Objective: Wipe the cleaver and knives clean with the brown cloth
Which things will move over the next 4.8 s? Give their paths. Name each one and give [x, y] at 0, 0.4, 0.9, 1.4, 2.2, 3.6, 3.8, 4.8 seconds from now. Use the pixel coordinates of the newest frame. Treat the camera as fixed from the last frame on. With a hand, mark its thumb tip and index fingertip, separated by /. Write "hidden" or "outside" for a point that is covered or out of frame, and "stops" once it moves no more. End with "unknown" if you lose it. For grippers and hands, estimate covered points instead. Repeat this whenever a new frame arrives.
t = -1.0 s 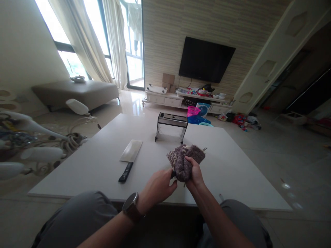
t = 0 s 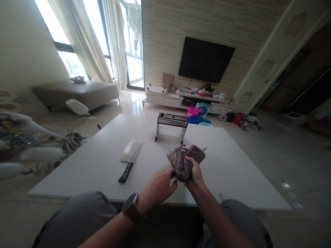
black-handled honing steel: [174, 174] [176, 170] [174, 165] [169, 174] [178, 169] [179, 167] [173, 170] [172, 170]
fluffy brown cloth: [185, 159] [189, 155] [201, 149] [183, 159] [205, 151] [201, 151] [186, 158] [184, 160]
left hand: [175, 182]/[174, 180] [176, 176]/[173, 179] [174, 171]/[168, 175] [175, 175]/[176, 179] [179, 175]/[175, 181] [179, 172]/[176, 174] [174, 173]/[176, 173] [174, 175]/[175, 174]
right hand: [185, 157]/[184, 155] [190, 153]/[189, 151] [202, 147]/[201, 144] [180, 159]/[182, 152] [205, 151]/[205, 145] [201, 150]/[202, 145] [185, 158]/[186, 152] [183, 158]/[184, 153]

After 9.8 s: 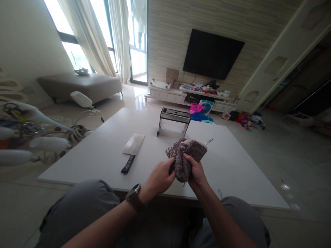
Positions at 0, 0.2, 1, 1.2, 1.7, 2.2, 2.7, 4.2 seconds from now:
black-handled honing steel: [173, 165] [173, 165] [173, 165] [173, 165] [173, 165] [180, 164] [179, 163] [177, 162]
fluffy brown cloth: [185, 156] [185, 156] [185, 156] [185, 156] [185, 156] [198, 149] [206, 146] [193, 149]
right hand: [185, 154]/[185, 150] [184, 154]/[185, 150] [184, 154]/[185, 150] [185, 154]/[185, 149] [184, 154]/[185, 150] [198, 147]/[197, 145] [206, 144]/[205, 140] [188, 155]/[189, 145]

